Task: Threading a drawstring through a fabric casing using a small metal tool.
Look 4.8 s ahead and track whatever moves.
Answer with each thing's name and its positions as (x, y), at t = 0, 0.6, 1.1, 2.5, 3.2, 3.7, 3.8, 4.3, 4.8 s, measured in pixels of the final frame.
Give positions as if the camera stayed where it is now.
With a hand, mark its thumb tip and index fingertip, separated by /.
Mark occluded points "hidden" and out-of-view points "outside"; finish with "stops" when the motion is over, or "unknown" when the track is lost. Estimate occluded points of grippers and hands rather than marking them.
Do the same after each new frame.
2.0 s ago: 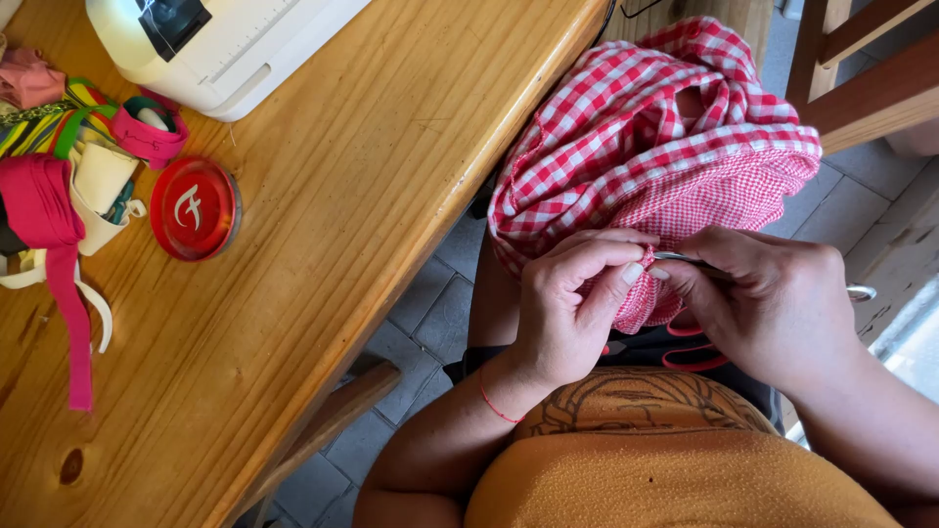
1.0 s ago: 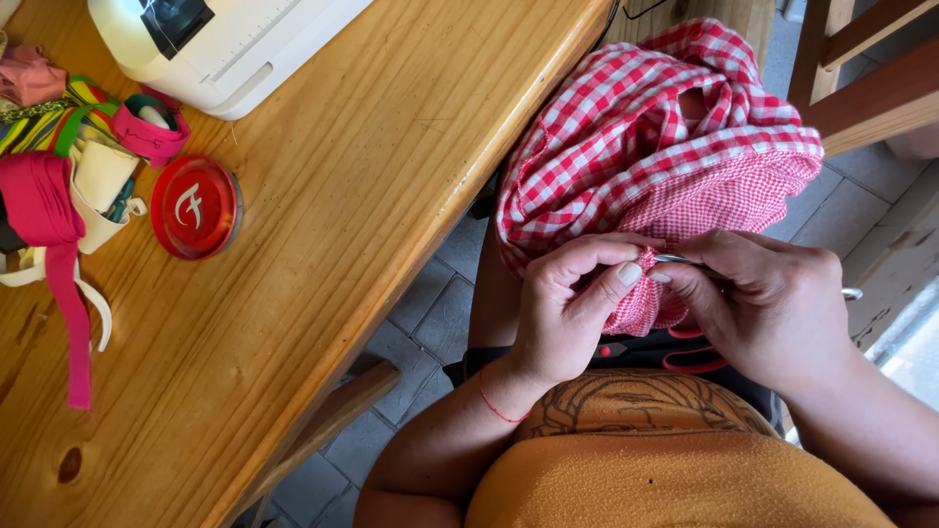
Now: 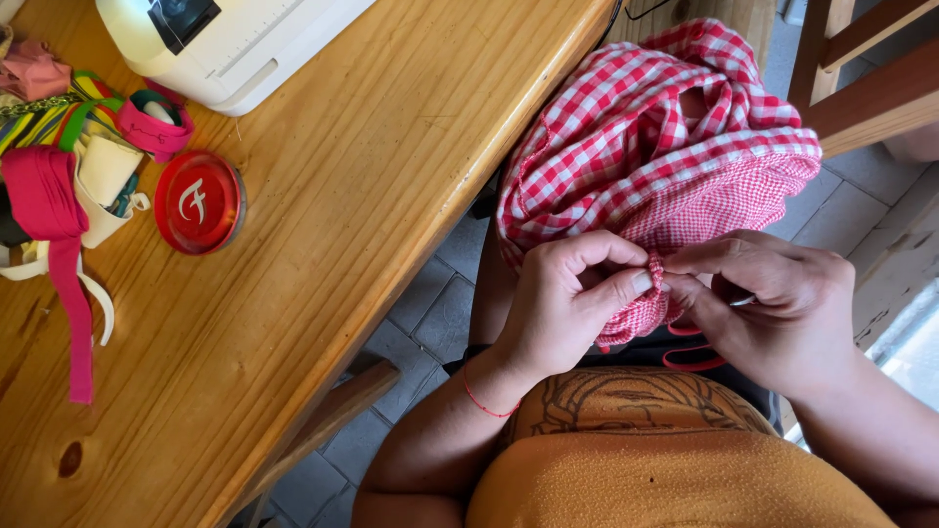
small silver metal scissors: (738, 301) (743, 296) (738, 301) (744, 282) (760, 279) (761, 265) (746, 259) (696, 244) (707, 268)
left hand: (654, 278)/(651, 266) (649, 267)/(650, 272) (638, 266)/(638, 275) (630, 251)/(643, 262) (657, 276)/(654, 269) (647, 273)/(657, 264) (649, 275)/(653, 266) (638, 260)/(641, 254) (638, 260)/(642, 254)
right hand: (670, 280)/(672, 269) (662, 284)/(673, 270) (667, 290)/(678, 285) (668, 279)/(654, 242) (678, 275)/(676, 271) (678, 266)/(674, 251) (678, 263)/(671, 245) (689, 265)/(678, 201) (667, 279)/(663, 259)

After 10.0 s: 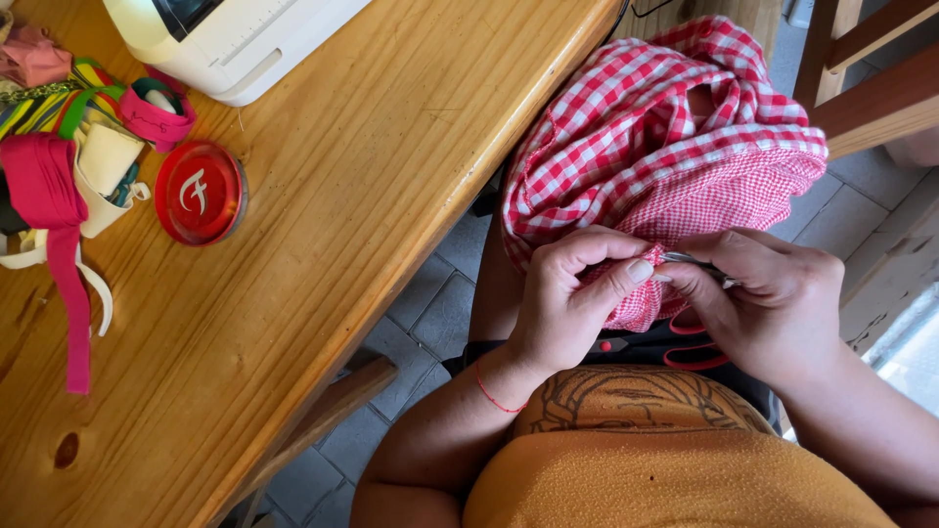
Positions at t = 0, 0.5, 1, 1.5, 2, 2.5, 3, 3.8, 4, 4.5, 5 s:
small silver metal scissors: (713, 270) (716, 273) (714, 273) (717, 271) (717, 268) (717, 274) (717, 272) (742, 257) (724, 275) (713, 273) (714, 273)
right hand: (661, 275)/(674, 251) (661, 283)/(678, 260) (660, 292)/(663, 269) (662, 285)/(672, 263) (661, 283)/(679, 260) (663, 284)/(680, 260) (664, 291)/(670, 262) (716, 262)/(700, 245) (677, 280)/(670, 264) (661, 277)/(665, 261) (661, 277)/(666, 258)

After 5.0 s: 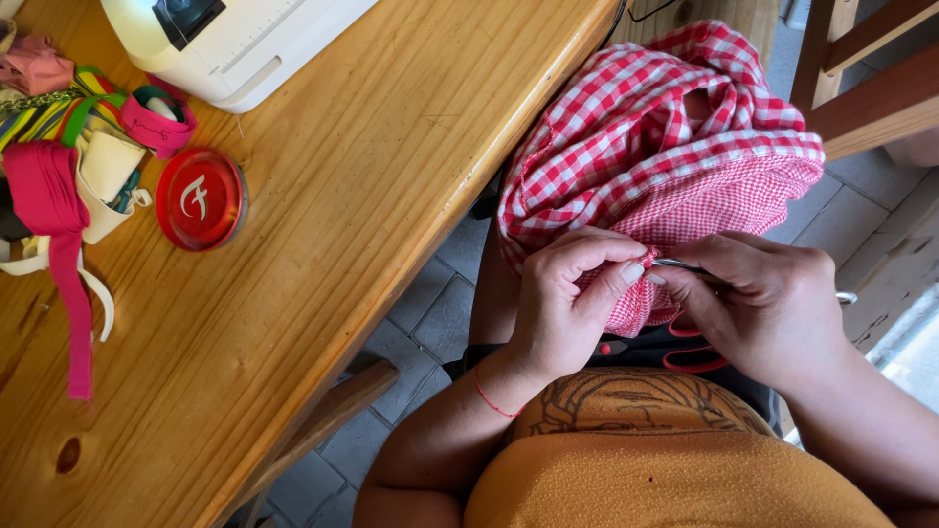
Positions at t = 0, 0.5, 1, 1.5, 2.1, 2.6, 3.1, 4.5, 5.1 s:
small silver metal scissors: (712, 274) (705, 276) (707, 272) (706, 272) (698, 274) (705, 267) (706, 267) (726, 303) (738, 292)
left hand: (638, 262)/(646, 254) (638, 262)/(648, 253) (637, 261)/(646, 250) (638, 260)/(648, 251) (639, 263)/(648, 249) (641, 261)/(641, 245) (638, 263)/(642, 245) (645, 281)/(646, 273) (636, 265)/(638, 270)
right hand: (659, 278)/(664, 260) (657, 284)/(666, 260) (656, 277)/(669, 257) (655, 276)/(668, 263) (654, 283)/(671, 263) (657, 273)/(674, 251) (652, 273)/(667, 256) (661, 289)/(665, 274) (661, 295)/(671, 283)

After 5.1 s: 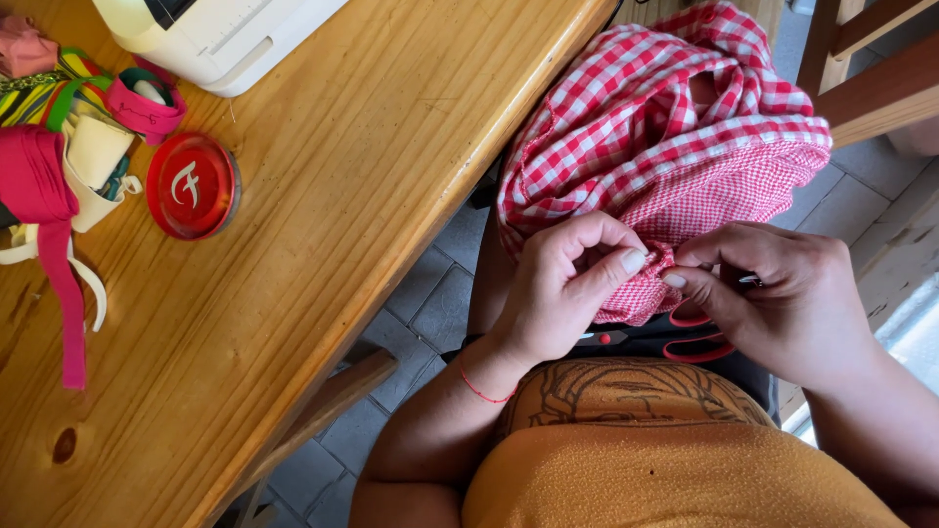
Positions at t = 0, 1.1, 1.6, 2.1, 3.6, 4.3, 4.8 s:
red and white checkered garment: (663, 154) (684, 264) (704, 161) (643, 168) (652, 198) (655, 192) (643, 192)
small silver metal scissors: (747, 280) (669, 0) (523, 29) (476, 62) stops
left hand: (641, 253)/(642, 258) (644, 304)/(649, 288) (594, 237)/(572, 239) (565, 252)/(570, 245) (502, 275)/(480, 188) (501, 320)/(491, 288) (508, 276)/(524, 226)
right hand: (666, 284)/(675, 271) (601, 165)/(556, 149) (528, 13)/outside (595, 116)/(551, 106) (793, 126)/(796, 123) (674, 236)/(661, 222) (645, 246)/(641, 245)

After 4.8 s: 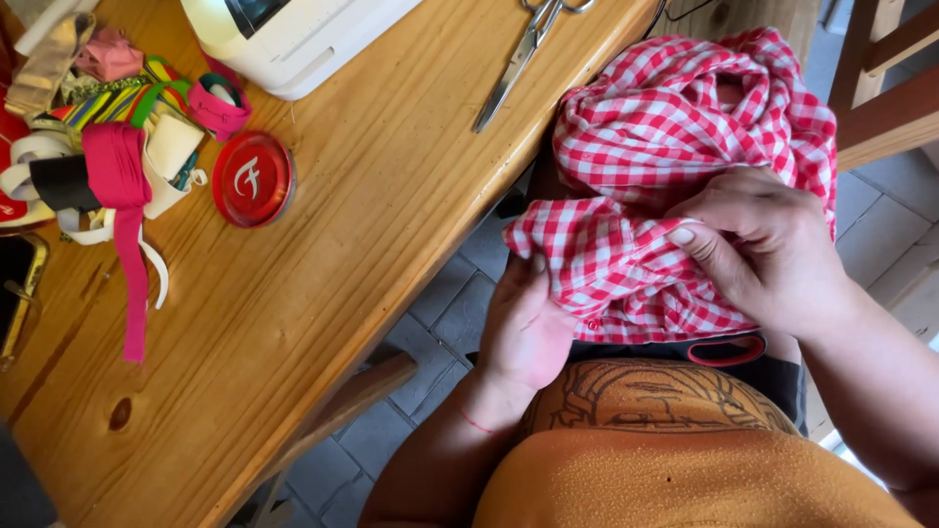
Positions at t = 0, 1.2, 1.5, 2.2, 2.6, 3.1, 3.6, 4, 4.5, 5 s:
red and white checkered garment: (675, 183) (685, 179) (683, 180) (684, 180) (683, 182) (685, 182) (684, 181) (677, 177) (676, 192) (679, 236)
left hand: (545, 261)/(560, 216) (657, 257)/(647, 205) (666, 270)/(654, 218) (668, 269)/(658, 213) (665, 268)/(666, 242) (669, 268)/(669, 235) (667, 263)/(660, 218) (664, 271)/(647, 220) (664, 267)/(664, 240) (642, 272)/(628, 293)
right hand: (676, 231)/(672, 232) (698, 192)/(689, 208) (700, 190)/(690, 207) (696, 189)/(689, 206) (695, 184)/(688, 205) (700, 183)/(688, 199) (699, 181)/(696, 209) (648, 220)/(661, 199) (654, 259)/(651, 182) (579, 171)/(551, 116)

